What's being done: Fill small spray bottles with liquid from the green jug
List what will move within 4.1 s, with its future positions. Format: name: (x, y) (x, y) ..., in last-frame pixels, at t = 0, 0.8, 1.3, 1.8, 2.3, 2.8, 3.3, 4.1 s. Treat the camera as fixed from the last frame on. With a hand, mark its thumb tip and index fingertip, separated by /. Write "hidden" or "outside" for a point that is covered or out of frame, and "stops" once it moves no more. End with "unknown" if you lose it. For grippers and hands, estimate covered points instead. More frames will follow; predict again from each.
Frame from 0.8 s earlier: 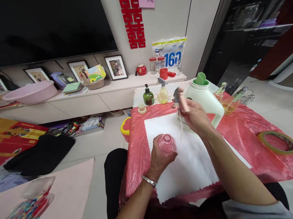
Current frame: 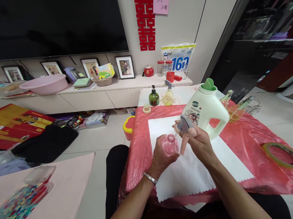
grey spray head with pink trigger: (185, 128) (174, 135) (173, 136) (170, 136) (169, 135) (169, 133) stops
left hand: (179, 153)/(165, 136) (177, 153)/(164, 135) (180, 155)/(165, 136) (180, 148)/(175, 139) (180, 148)/(176, 138) (177, 152)/(166, 136) stops
right hand: (180, 130)/(176, 124) (172, 138)/(168, 135) (171, 139)/(169, 137) (169, 140)/(170, 136) (167, 142)/(168, 136) (169, 143)/(171, 136) (166, 143)/(170, 138) (167, 143)/(168, 136)

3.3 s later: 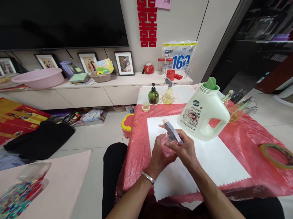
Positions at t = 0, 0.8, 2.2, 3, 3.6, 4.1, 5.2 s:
clear pink spray bottle: (167, 147) (167, 147) (167, 147) (175, 146) (177, 145) (234, 147) (247, 128)
grey spray head with pink trigger: (172, 132) (170, 132) (172, 132) (180, 130) (183, 132) (270, 131) (266, 114)
left hand: (176, 151)/(165, 135) (177, 150)/(165, 135) (177, 152)/(165, 136) (179, 156)/(171, 136) (176, 153)/(171, 135) (167, 151)/(171, 140) (168, 151)/(173, 142)
right hand: (165, 142)/(169, 137) (167, 143)/(167, 135) (166, 141)/(169, 135) (182, 136)/(177, 128) (176, 148)/(178, 132) (232, 147)/(241, 135) (251, 121)/(250, 117)

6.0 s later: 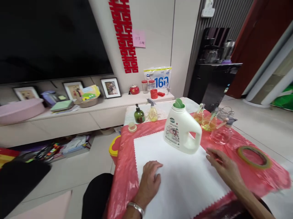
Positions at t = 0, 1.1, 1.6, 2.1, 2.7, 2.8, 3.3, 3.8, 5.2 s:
clear yellow spray bottle: (152, 114) (153, 114) (153, 114) (152, 137) (158, 160) stops
grey spray head with pale green trigger: (151, 102) (150, 103) (151, 104) (143, 117) (154, 144) (156, 145) (152, 148) (156, 153) (165, 116)
left hand: (155, 176)/(162, 167) (155, 116)/(149, 111) (156, 113)/(151, 110) (155, 135)/(150, 130) (165, 167)/(154, 151) (166, 167)/(153, 151) (165, 168)/(153, 151) (165, 167)/(154, 151) (165, 170)/(153, 152)

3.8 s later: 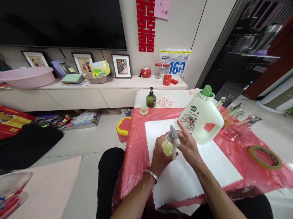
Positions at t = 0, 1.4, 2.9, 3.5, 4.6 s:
light green detergent jug: (201, 117) (201, 117) (201, 117) (199, 119) (241, 157)
grey spray head with pale green trigger: (174, 137) (207, 99) (152, 125) stops
right hand: (172, 140)/(177, 121) (187, 108)/(187, 99) (215, 130)/(217, 124) (211, 119)/(209, 121) (261, 150)/(257, 140)

